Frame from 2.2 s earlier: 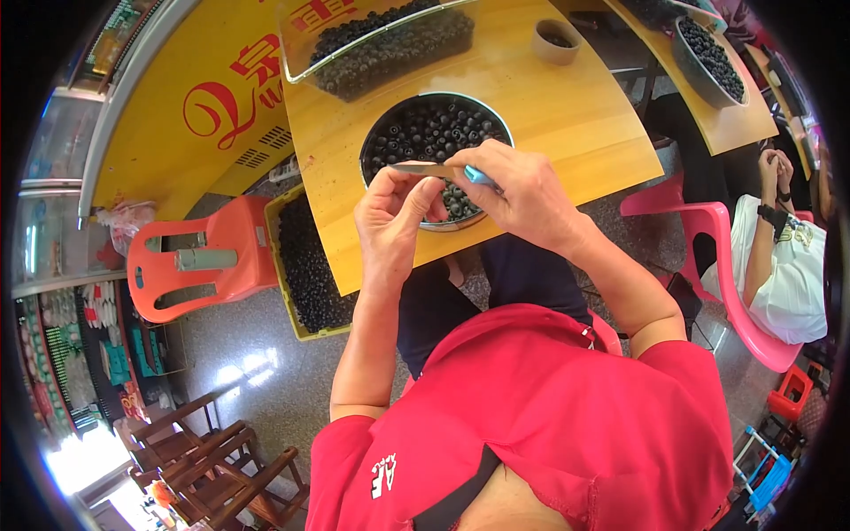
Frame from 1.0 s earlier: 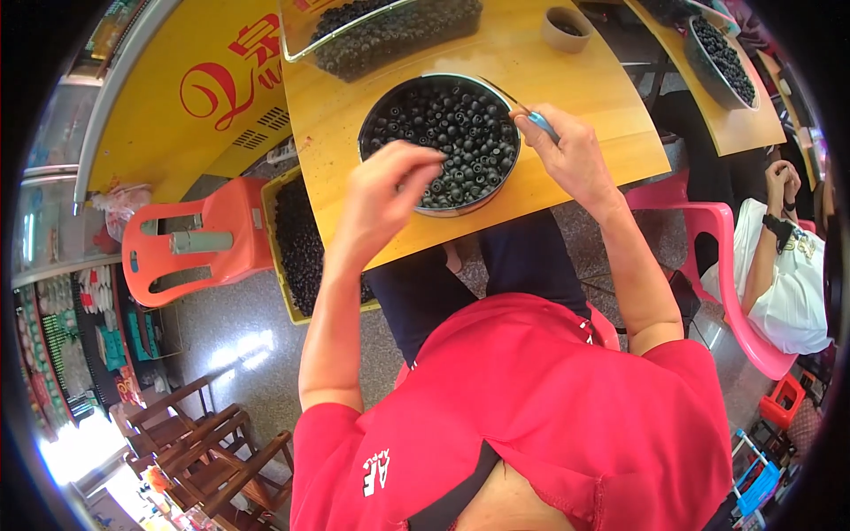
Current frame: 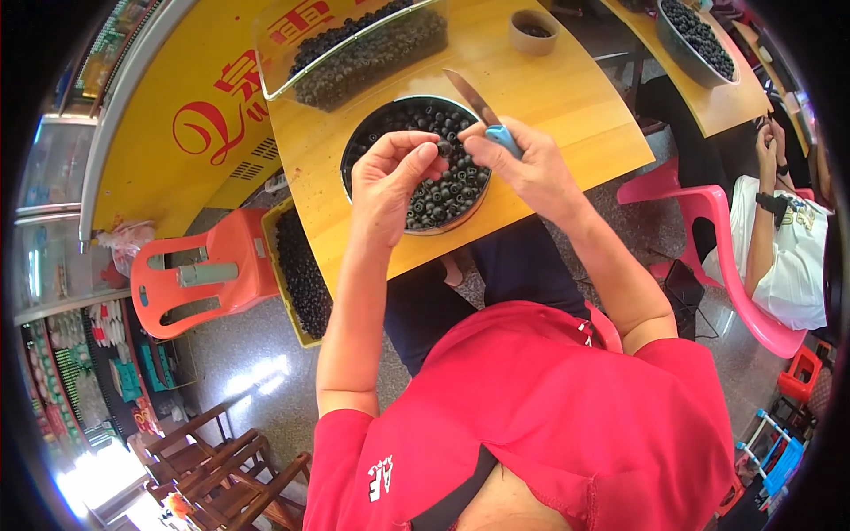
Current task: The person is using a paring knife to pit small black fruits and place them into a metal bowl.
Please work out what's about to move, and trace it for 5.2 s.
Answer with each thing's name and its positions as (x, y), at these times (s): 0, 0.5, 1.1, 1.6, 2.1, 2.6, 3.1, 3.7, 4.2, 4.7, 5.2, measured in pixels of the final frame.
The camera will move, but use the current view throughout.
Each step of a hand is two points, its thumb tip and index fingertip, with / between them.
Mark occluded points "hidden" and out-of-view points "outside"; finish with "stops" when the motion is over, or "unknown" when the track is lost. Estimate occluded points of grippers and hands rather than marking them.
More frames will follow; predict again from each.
paring knife with blue handle: (489, 118) (464, 111) (439, 153) (440, 160) (443, 138) (419, 160) (530, 102) (529, 116) (483, 120) (469, 121) (434, 162)
small black fruit: (442, 146) (428, 151) (422, 157) (419, 163) (416, 169) (397, 204) hidden hidden hidden hidden hidden
small black fruit: hidden hidden hidden hidden hidden hidden hidden hidden (447, 153) (439, 158) (430, 162)
left hand: (433, 151)/(436, 142) (422, 159)/(420, 144) (418, 169)/(415, 153) (418, 165)/(419, 154) (412, 179)/(414, 167) (393, 212)/(391, 196) (299, 237)/(290, 227) (455, 188)/(454, 177) (440, 169)/(436, 157) (437, 169)/(434, 153) (426, 170)/(427, 157)
right hand: (474, 144)/(469, 141) (442, 146)/(438, 148) (450, 159)/(454, 152) (456, 168)/(453, 153) (452, 154)/(460, 143) (410, 185)/(413, 201) (523, 107)/(504, 113) (528, 126)/(505, 130) (467, 144)/(452, 142) (452, 147)/(448, 154) (454, 172)/(454, 153)

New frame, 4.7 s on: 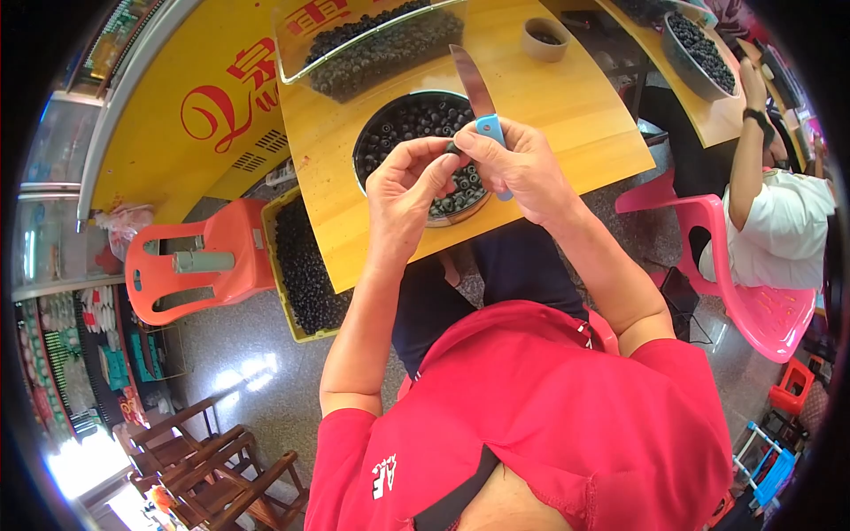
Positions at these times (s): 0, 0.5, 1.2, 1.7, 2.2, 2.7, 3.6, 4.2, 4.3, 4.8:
paring knife with blue handle: (485, 114) (448, 151) (458, 132) (450, 135) (535, 114) (526, 121) (481, 117) stops
small black fruit: (453, 147) (444, 150) (432, 155) (415, 171) hidden hidden hidden hidden hidden hidden
left hand: (451, 159)/(448, 144) (440, 159)/(440, 147) (428, 165)/(430, 152) (409, 180)/(407, 162) (299, 220)/(288, 208) (453, 183)/(442, 176) (452, 167)/(440, 130) (444, 166)/(443, 152) stops
right hand: (467, 137)/(462, 144) (466, 163)/(468, 144) (468, 148)/(470, 135) (441, 156)/(435, 167) (522, 130)/(517, 136) (515, 135)/(509, 143) (454, 149)/(453, 147) (456, 141)/(451, 146) stops

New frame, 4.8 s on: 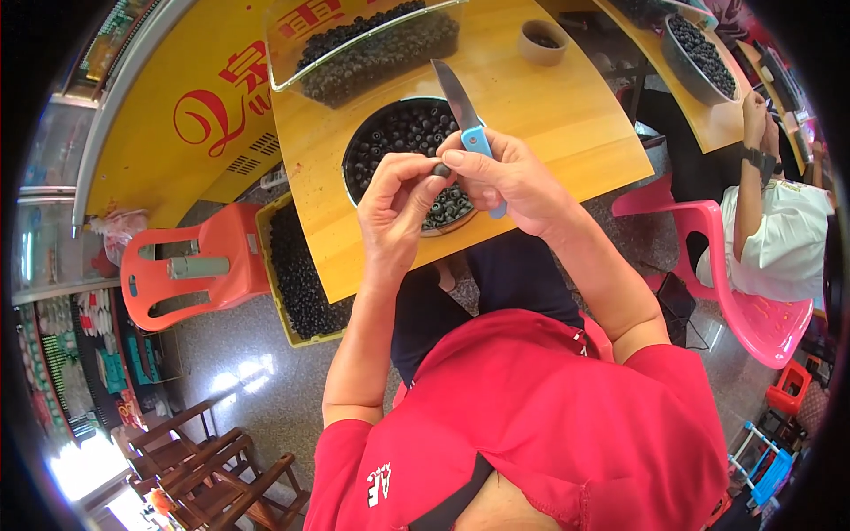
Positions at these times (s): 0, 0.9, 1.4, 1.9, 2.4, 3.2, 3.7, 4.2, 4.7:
paring knife with blue handle: (471, 127) (481, 127) (540, 116) (541, 124) (467, 137) (435, 172) (438, 156) (451, 150) (508, 122)
small black fruit: (441, 170) (390, 173) hidden hidden hidden hidden hidden hidden hidden
small black fruit: hidden hidden hidden hidden (427, 174) (420, 181) (416, 185) (420, 182) (289, 231)
left hand: (443, 180)/(439, 167) (384, 184)/(381, 171) (324, 215)/(320, 204) (432, 201)/(438, 188) (421, 183)/(418, 165) (422, 179)/(423, 168) (412, 191)/(413, 177) (419, 192)/(418, 175) (293, 239)/(286, 230)
right hand: (456, 151)/(445, 157) (463, 151)/(453, 154) (525, 130)/(516, 133) (524, 141)/(514, 143) (443, 169)/(436, 173) (454, 180)/(452, 164) (463, 163)/(459, 147) (435, 176)/(429, 184) (494, 137)/(485, 147)

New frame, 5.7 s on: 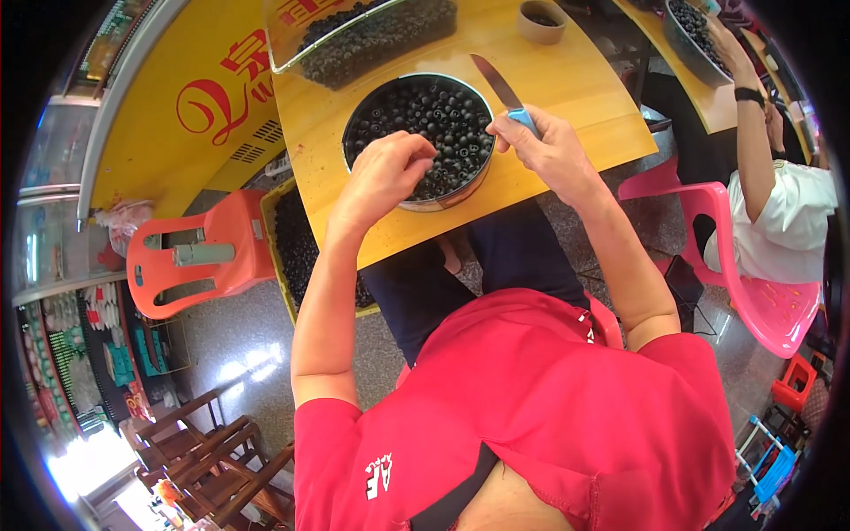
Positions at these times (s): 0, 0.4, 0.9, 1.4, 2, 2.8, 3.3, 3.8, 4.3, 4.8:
paring knife with blue handle: (514, 106) (510, 106) (472, 105) (476, 106) (477, 107) (477, 111) (476, 106) (474, 105) (455, 121) (438, 141)
left hand: (428, 161)/(429, 151) (436, 172)/(437, 160) (448, 149)/(441, 124) (444, 154)/(441, 140) (440, 154)/(440, 145) (444, 158)/(444, 144) (445, 156)/(444, 138) (437, 153)/(438, 138) (420, 150)/(422, 138) (416, 149)/(420, 141)
right hand: (501, 120)/(493, 128) (498, 125)/(489, 133) (451, 131)/(447, 129) (450, 137)/(450, 136) (458, 131)/(455, 140) (461, 130)/(458, 146) (455, 136)/(457, 146) (453, 136)/(449, 143) (453, 143)/(454, 139) (457, 150)/(455, 135)

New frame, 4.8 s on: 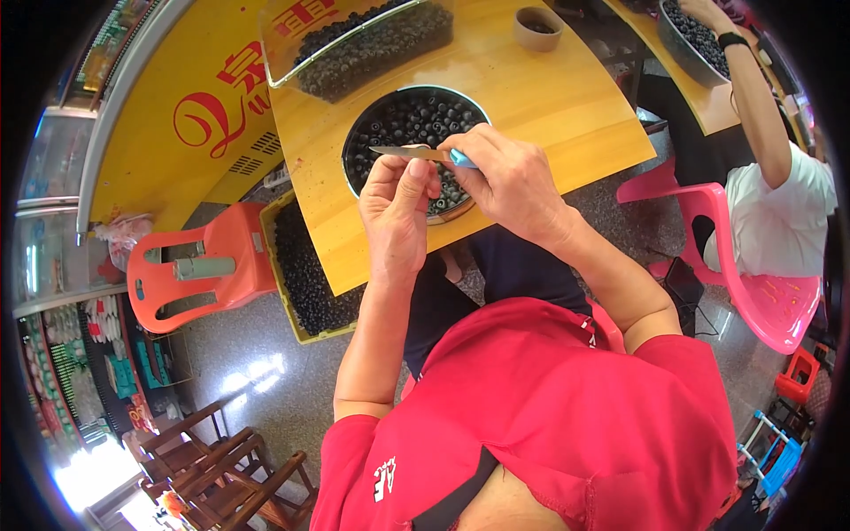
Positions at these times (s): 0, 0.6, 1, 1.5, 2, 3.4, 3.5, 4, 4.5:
paring knife with blue handle: (438, 155) (447, 139) (452, 129) (524, 111) (537, 114) (468, 125) (467, 124) (438, 157) (449, 145)
small black fruit: (423, 157) (420, 163) (363, 194) hidden hidden hidden hidden hidden hidden
left hand: (417, 164)/(420, 155) (419, 175)/(419, 157) (363, 203)/(362, 187) (303, 225)/(295, 213) (427, 191)/(429, 178) (437, 172)/(431, 158) (438, 174)/(433, 161) (417, 166)/(417, 158) (428, 180)/(426, 166)
right hand: (457, 164)/(455, 148) (437, 164)/(445, 166) (441, 153)/(437, 162) (510, 127)/(504, 135) (521, 129)/(513, 138) (448, 145)/(445, 150) (446, 148)/(444, 157) (450, 164)/(451, 150) (470, 154)/(465, 140)

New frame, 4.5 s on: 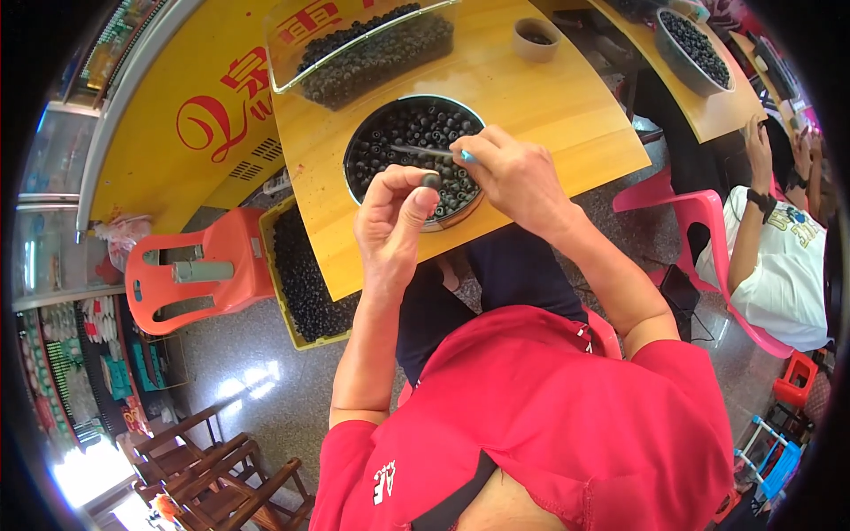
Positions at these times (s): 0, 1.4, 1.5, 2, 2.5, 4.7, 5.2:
paring knife with blue handle: (449, 154) (492, 116) (509, 107) (529, 114) (510, 117) (436, 165) (444, 145)
small black fruit: (432, 181) (305, 221) (299, 243) hidden hidden hidden hidden
left hand: (428, 188)/(426, 174) (309, 228)/(302, 219) (302, 248)/(295, 242) (410, 191)/(408, 181) (421, 156)/(421, 148) (422, 170)/(421, 164) (420, 180)/(419, 168)
right hand: (469, 163)/(464, 149) (488, 126)/(489, 118) (503, 121)/(501, 117) (516, 126)/(511, 128) (492, 136)/(484, 134) (454, 171)/(451, 155) (462, 157)/(458, 144)

